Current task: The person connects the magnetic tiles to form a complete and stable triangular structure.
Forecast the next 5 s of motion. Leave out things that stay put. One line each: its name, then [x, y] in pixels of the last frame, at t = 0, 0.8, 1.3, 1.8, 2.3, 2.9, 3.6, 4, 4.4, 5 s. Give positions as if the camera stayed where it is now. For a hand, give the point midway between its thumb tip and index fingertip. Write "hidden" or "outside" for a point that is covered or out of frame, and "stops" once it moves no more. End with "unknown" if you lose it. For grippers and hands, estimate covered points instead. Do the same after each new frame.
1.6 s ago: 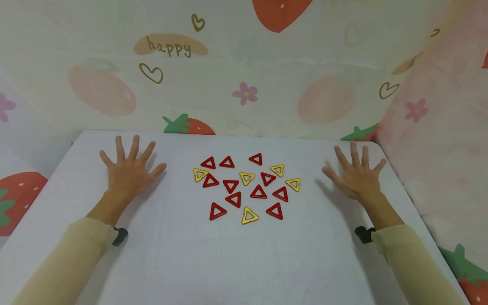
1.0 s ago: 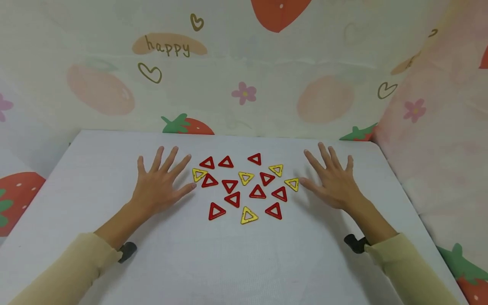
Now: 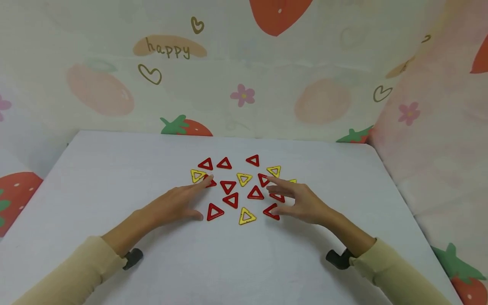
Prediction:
red triangular magnetic tile: [214, 213] [214, 213] [216, 213] [218, 215] [221, 217] [224, 219] [229, 222] stops
left hand: [208, 196] [216, 196] [219, 197] [221, 198] [223, 201] [224, 210] [227, 213] stops
right hand: [264, 192] [247, 206] [245, 205] [243, 207] [242, 212] [240, 214] stops

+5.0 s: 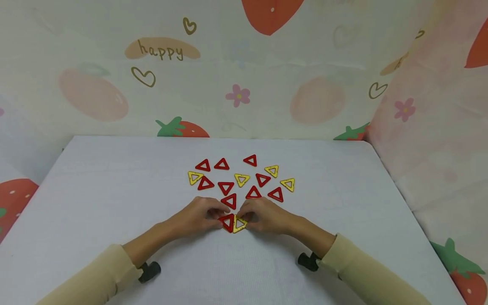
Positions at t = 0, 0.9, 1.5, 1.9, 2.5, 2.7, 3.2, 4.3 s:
red triangular magnetic tile: [268, 212] [268, 212] [268, 212] [268, 212] [270, 212] [269, 213] [265, 213] [256, 214]
right hand: [237, 219] [237, 218] [247, 212] [266, 203] [268, 207] [266, 209] [262, 209] [252, 208]

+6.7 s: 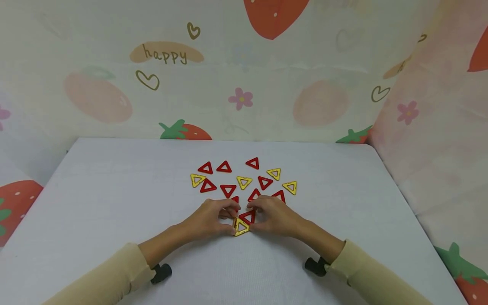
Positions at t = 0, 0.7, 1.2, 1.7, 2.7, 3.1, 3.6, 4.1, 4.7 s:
right hand: [245, 214] [244, 214] [243, 211] [243, 214] [242, 221] [240, 222] [243, 221] [242, 218] [255, 199]

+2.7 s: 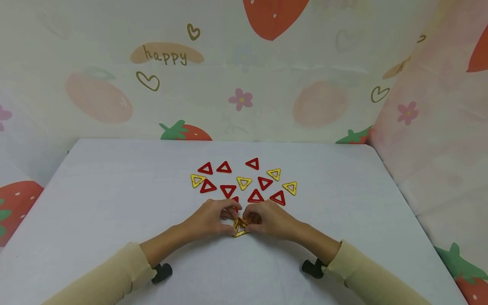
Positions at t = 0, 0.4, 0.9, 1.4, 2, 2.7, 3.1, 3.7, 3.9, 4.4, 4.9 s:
red triangular magnetic tile: [278, 198] [278, 198] [278, 198] [278, 198] [278, 198] [278, 198] [278, 199] [278, 206] [276, 208] [270, 215] [266, 219]
right hand: [241, 222] [240, 222] [242, 221] [242, 219] [255, 199] [272, 191] [274, 194] [273, 200] [271, 203] [265, 209] [261, 212]

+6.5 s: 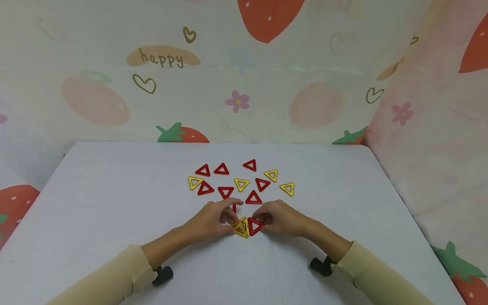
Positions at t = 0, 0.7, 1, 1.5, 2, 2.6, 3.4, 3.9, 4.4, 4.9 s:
red triangular magnetic tile: [240, 230] [240, 230] [240, 230] [240, 230] [241, 230] [241, 230] [243, 231] [244, 234] [246, 241] [245, 245]
red triangular magnetic tile: [242, 222] [241, 223] [241, 222] [241, 222] [241, 222] [241, 222] [243, 223] [244, 226] [246, 234] [246, 236]
red triangular magnetic tile: [255, 226] [254, 226] [254, 226] [252, 226] [251, 226] [248, 226] [249, 229] [251, 232] [253, 240] [254, 242]
left hand: [238, 213] [238, 213] [238, 213] [238, 213] [238, 211] [238, 210] [240, 210] [242, 214] [244, 220] [242, 219]
right hand: [251, 220] [252, 218] [252, 217] [248, 216] [244, 216] [242, 218] [246, 222] [246, 223] [247, 231] [249, 227]

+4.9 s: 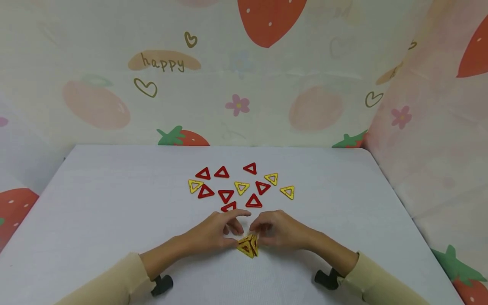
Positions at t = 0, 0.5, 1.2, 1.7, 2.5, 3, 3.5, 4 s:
red triangular magnetic tile: [230, 208] [230, 208] [229, 210] [231, 211] [234, 213] [238, 213] stops
red triangular magnetic tile: [254, 202] [254, 202] [253, 202] [253, 204] [251, 211] [248, 213] stops
left hand: [242, 222] [229, 200] [232, 200] [233, 199] [234, 201] stops
right hand: [250, 230] [254, 204] [251, 199] [250, 200] [249, 204] [247, 207] stops

